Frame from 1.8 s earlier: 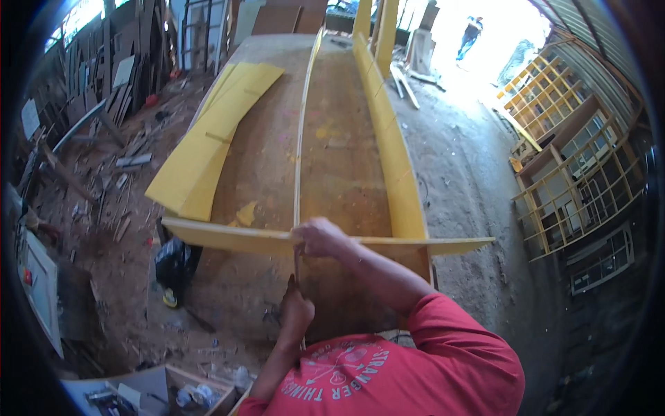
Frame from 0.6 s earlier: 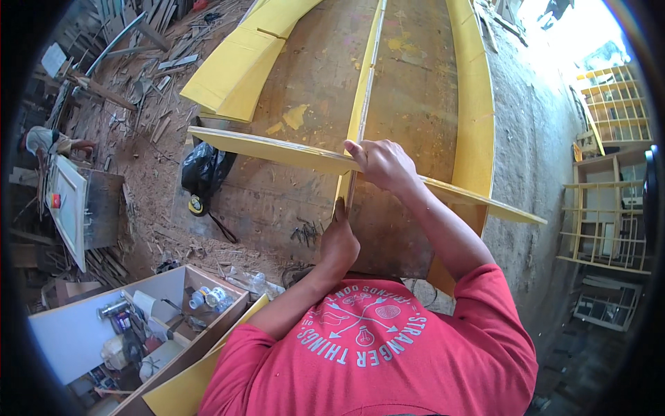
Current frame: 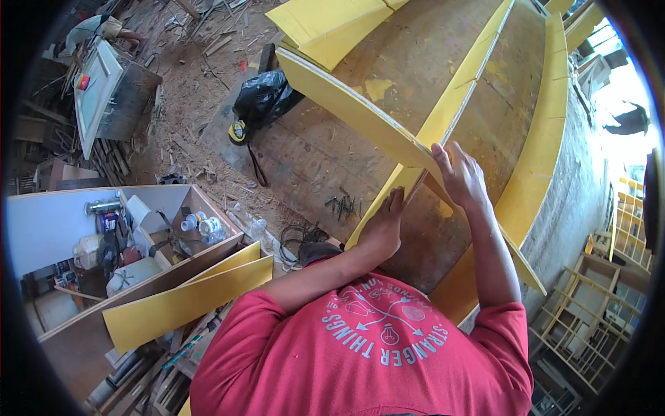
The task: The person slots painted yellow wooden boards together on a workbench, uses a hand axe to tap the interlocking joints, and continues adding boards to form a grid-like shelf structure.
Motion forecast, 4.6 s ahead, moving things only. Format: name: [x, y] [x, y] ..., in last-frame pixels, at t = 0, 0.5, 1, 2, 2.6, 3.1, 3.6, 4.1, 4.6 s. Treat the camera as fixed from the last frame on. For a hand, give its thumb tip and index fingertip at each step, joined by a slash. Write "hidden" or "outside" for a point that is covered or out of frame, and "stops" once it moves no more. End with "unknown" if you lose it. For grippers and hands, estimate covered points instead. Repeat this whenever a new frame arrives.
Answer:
hand axe: [267, 58] [267, 58] [267, 58] [205, 55] [300, 200] [492, 247] [453, 194] [464, 191] [466, 189]
short yellow slotted board: [416, 156] [411, 155] [415, 153] [404, 159] [416, 163] [420, 158] [431, 170] [416, 161] [418, 163]
long yellow slotted board: [462, 83] [473, 66] [468, 95] stops
left hand: [388, 228]/[393, 191] [387, 225]/[390, 189] [259, 118]/[260, 113] [243, 71]/[243, 72] [291, 205]/[299, 198] [364, 127]/[360, 105] [369, 127]/[366, 109] [367, 127]/[360, 111] [370, 130]/[363, 113]
right hand: [435, 149]/[448, 157] [407, 133]/[430, 106] [441, 133]/[450, 126] [391, 171]/[419, 165] [297, 251]/[329, 246] [421, 275]/[433, 285] [417, 238]/[434, 241] [425, 231]/[441, 233] [428, 228]/[446, 230]

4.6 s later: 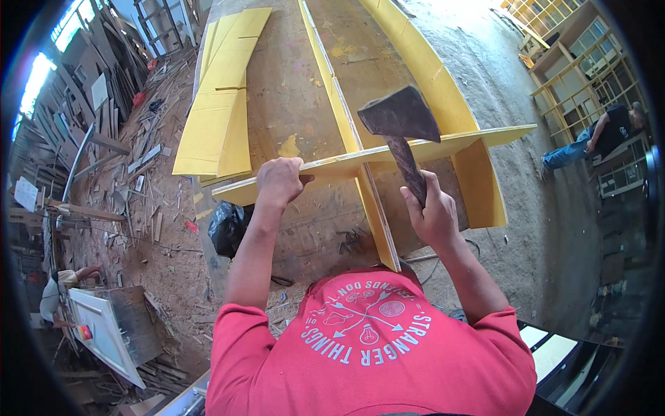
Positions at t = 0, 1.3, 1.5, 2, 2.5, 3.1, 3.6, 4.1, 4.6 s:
hand axe: [401, 144] [386, 162] [396, 150] [391, 162] [420, 152] [393, 159] [402, 157] [418, 152] [381, 167]
left hand: [312, 178]/[297, 173] [317, 176]/[300, 172] [318, 178]/[299, 174] [320, 177]/[301, 174] [337, 176]/[321, 170] stops
right hand: [406, 190]/[418, 178] [408, 209]/[419, 201] [410, 200]/[423, 190] [407, 208]/[419, 200] [418, 200]/[426, 186] [409, 201]/[417, 191] [408, 195]/[417, 181] [414, 189]/[425, 175] [400, 204]/[411, 201]

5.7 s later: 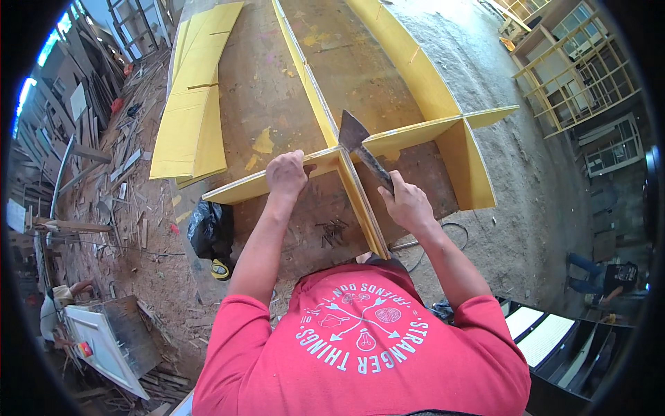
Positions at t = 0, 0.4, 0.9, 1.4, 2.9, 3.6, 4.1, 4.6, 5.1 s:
hand axe: [363, 152] [367, 145] [397, 172] [417, 218] [393, 192] [393, 192] [393, 192] hidden hidden
short yellow slotted board: [339, 158] [340, 156] [345, 153] [345, 153] [353, 151] [422, 132] stops
long yellow slotted board: [314, 94] [314, 94] [314, 94] [314, 94] [307, 81] [284, 19] stops
long yellow slotted board: [421, 73] [421, 73] [421, 73] [421, 73] [411, 63] [399, 49] stops
left hand: [317, 165]/[299, 164] [316, 165]/[304, 164] [262, 235]/[254, 227] [350, 246]/[359, 228] [363, 201]/[340, 180] [343, 196]/[337, 194] [157, 170]/[153, 174] [188, 166]/[182, 173] [197, 163]/[198, 169]
right hand: [383, 190]/[394, 182] [381, 186]/[391, 179] [399, 203]/[406, 205] [411, 237]/[411, 247] [484, 163]/[492, 157] [473, 173]/[473, 173] [467, 189]/[475, 183] [252, 140]/[264, 125] [217, 144]/[238, 153]

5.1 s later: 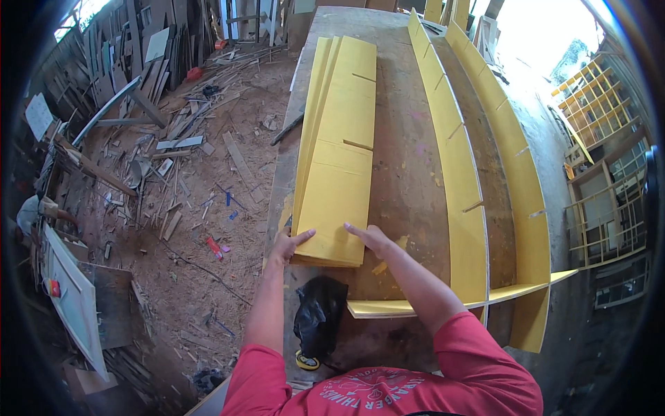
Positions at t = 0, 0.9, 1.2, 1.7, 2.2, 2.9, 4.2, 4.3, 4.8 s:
stack of yellow slotted boards: [335, 151] [451, 264] [485, 320] [495, 319] [486, 305] [462, 275] [508, 311] [509, 311] [518, 318]
left hand: [313, 234]/[302, 231] [432, 357]/[436, 335] [476, 408]/[473, 388] [486, 395]/[479, 378] [411, 241]/[388, 234] [410, 194]/[403, 188] [477, 356]/[458, 375] [496, 367]/[477, 383] [542, 361]/[536, 352]
right hand: [346, 225]/[353, 236] [519, 314]/[494, 313] [535, 353]/[517, 349] [531, 350]/[514, 349] [536, 354]/[521, 344] [516, 368]/[515, 360] [565, 312]/[556, 307] [564, 311]/[555, 306] [565, 305]/[568, 293]

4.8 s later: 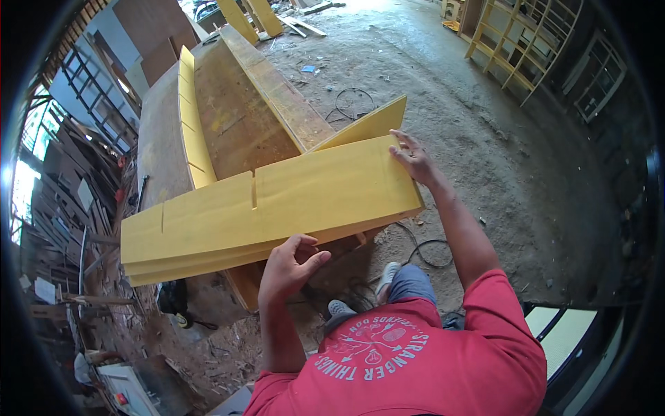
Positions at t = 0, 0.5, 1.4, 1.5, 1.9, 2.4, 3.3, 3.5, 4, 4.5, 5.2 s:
stack of yellow slotted boards: [270, 218] [276, 222] [266, 245] stops
short yellow slotted board: hidden hidden [314, 147] [320, 132] [312, 94] [289, 112] [272, 83] [269, 94] [270, 110] [266, 93] [254, 111]
left hand: [328, 254]/[313, 245] [315, 209]/[276, 232] [337, 162]/[308, 194] [343, 145]/[316, 173] [351, 91]/[338, 113] [350, 83]/[340, 94] [323, 41]/[308, 54] [336, 51]/[327, 65] [327, 73]/[321, 83] [324, 71]/[319, 81] [325, 69]/[326, 78]
right hand: [390, 150]/[395, 131] [383, 147]/[380, 146] [388, 109]/[385, 114] [378, 94]/[381, 103] [351, 59]/[357, 63] [334, 83]/[334, 90] [327, 81]/[338, 88] [330, 83]/[344, 96] [326, 100]/[344, 114] [299, 81]/[291, 90] [242, 141]/[243, 146]

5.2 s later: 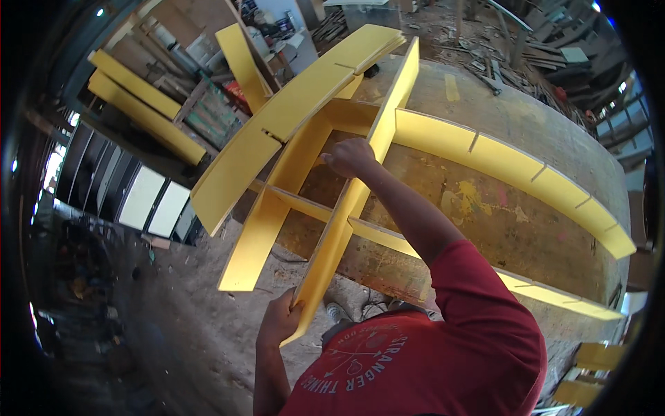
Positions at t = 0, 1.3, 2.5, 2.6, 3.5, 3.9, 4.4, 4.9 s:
short yellow slotted board: [279, 120] [279, 120] [279, 120] [279, 120] [279, 120] [279, 120] [273, 140] [322, 165]
left hand: [303, 301]/[303, 294] [305, 292]/[296, 289] [315, 298]/[312, 292] [316, 296]/[313, 290] [325, 290]/[318, 288] [310, 274]/[309, 268] [214, 217]/[221, 217] [259, 244]/[258, 222]
right hand: [327, 157]/[343, 163] [333, 136]/[350, 145] [339, 105]/[356, 112] [349, 133]/[368, 140] [342, 155]/[359, 162] [344, 158]/[352, 158] [352, 209]/[360, 200] [338, 187]/[321, 189]

